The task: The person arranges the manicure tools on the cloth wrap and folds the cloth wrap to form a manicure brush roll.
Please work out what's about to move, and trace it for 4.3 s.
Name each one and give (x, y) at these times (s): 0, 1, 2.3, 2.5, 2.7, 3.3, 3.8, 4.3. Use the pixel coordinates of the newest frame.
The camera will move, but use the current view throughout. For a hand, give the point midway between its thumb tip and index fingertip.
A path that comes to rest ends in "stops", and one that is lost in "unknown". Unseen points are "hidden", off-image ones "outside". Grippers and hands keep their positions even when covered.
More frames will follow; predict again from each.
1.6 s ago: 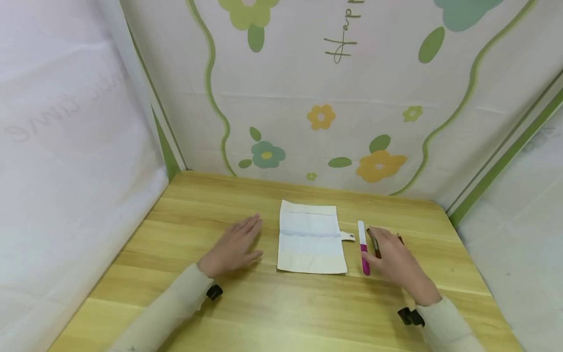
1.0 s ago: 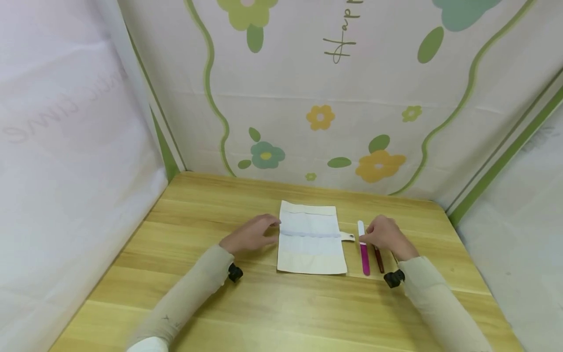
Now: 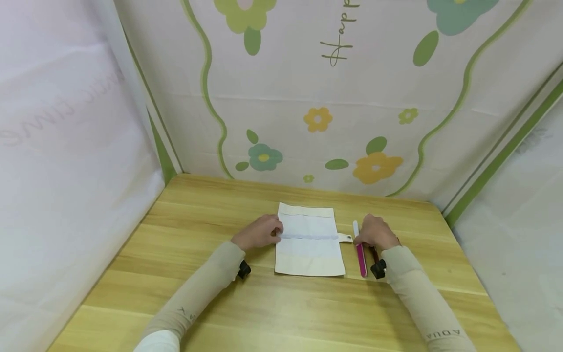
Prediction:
pink and white nail file: (360, 248) (330, 217) (291, 207) (292, 207) (291, 207) (287, 221) (286, 229) (286, 230)
right hand: (361, 245) (332, 212) (294, 202) (295, 203) (295, 202) (290, 217) (288, 225) (289, 211)

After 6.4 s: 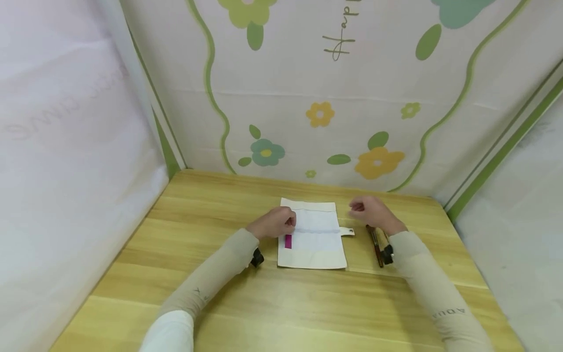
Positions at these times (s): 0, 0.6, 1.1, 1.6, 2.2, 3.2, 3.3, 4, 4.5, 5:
fluffy brush with red handle: (376, 244) (376, 244) (374, 245) (369, 236) (342, 221) (305, 205) (303, 207) (301, 228) stops
right hand: (351, 211) (375, 234) (378, 239) (372, 231) (343, 216) (305, 198) (304, 200) (303, 220) stops

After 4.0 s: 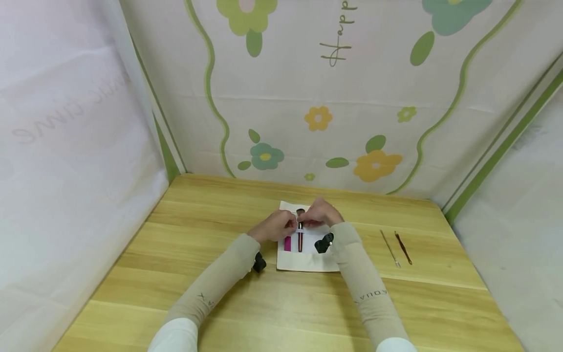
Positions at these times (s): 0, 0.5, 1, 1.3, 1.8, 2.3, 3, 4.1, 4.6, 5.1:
fluffy brush with red handle: (300, 231) (299, 232) (299, 233) (299, 235) (299, 238) (300, 239) stops
silver cuticle pusher: (391, 248) (391, 248) (391, 248) (391, 248) (391, 248) (391, 248) (391, 248) (389, 249) (387, 247) (372, 233)
right hand: (302, 223) (303, 218) (300, 219) (300, 223) (298, 226) (300, 227) (355, 225) (386, 242) (388, 240) (374, 227)

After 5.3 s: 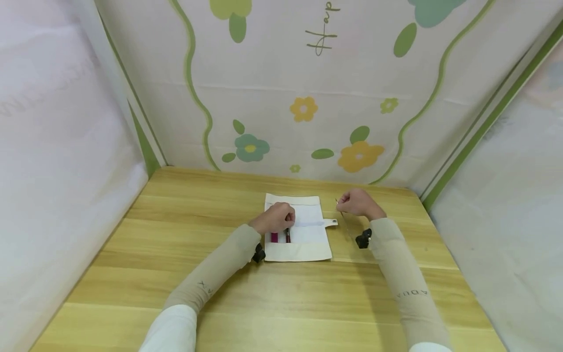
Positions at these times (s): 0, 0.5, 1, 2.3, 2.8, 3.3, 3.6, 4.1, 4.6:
silver cuticle pusher: (344, 217) (312, 208) (300, 205) (297, 224) (297, 227) (297, 227) (297, 229) (297, 234) (297, 234)
right hand: (344, 210) (316, 200) (305, 197) (301, 216) (300, 218) (298, 214) (297, 215) (302, 216) (341, 211)

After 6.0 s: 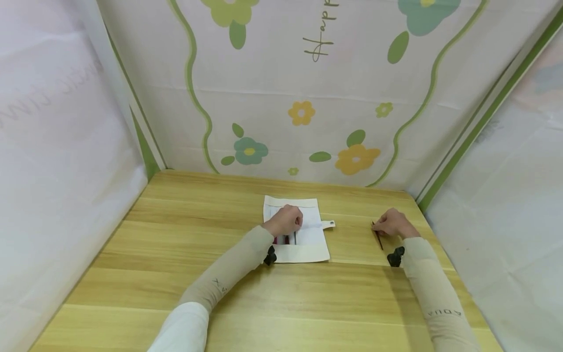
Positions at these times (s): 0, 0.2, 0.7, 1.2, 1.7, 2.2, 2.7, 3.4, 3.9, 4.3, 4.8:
thin dark red manicure tool: (377, 236) (373, 231) (341, 212) (307, 206) (302, 209) (303, 222) (303, 225) (304, 228) stops
left hand: (300, 228) (299, 228) (300, 227) (300, 227) (301, 227) (301, 227) (300, 227) (299, 227) (297, 222) (256, 197) (261, 200)
right hand: (379, 232) (373, 226) (342, 208) (306, 197) (301, 205) (303, 215) (304, 214) (303, 218) (311, 219) (337, 242) (331, 258)

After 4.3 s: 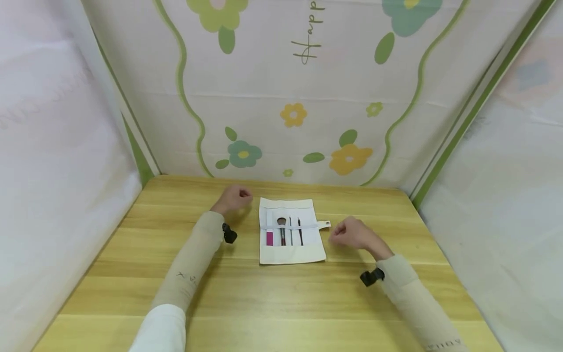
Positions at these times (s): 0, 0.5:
right hand: (332, 242) (327, 257)

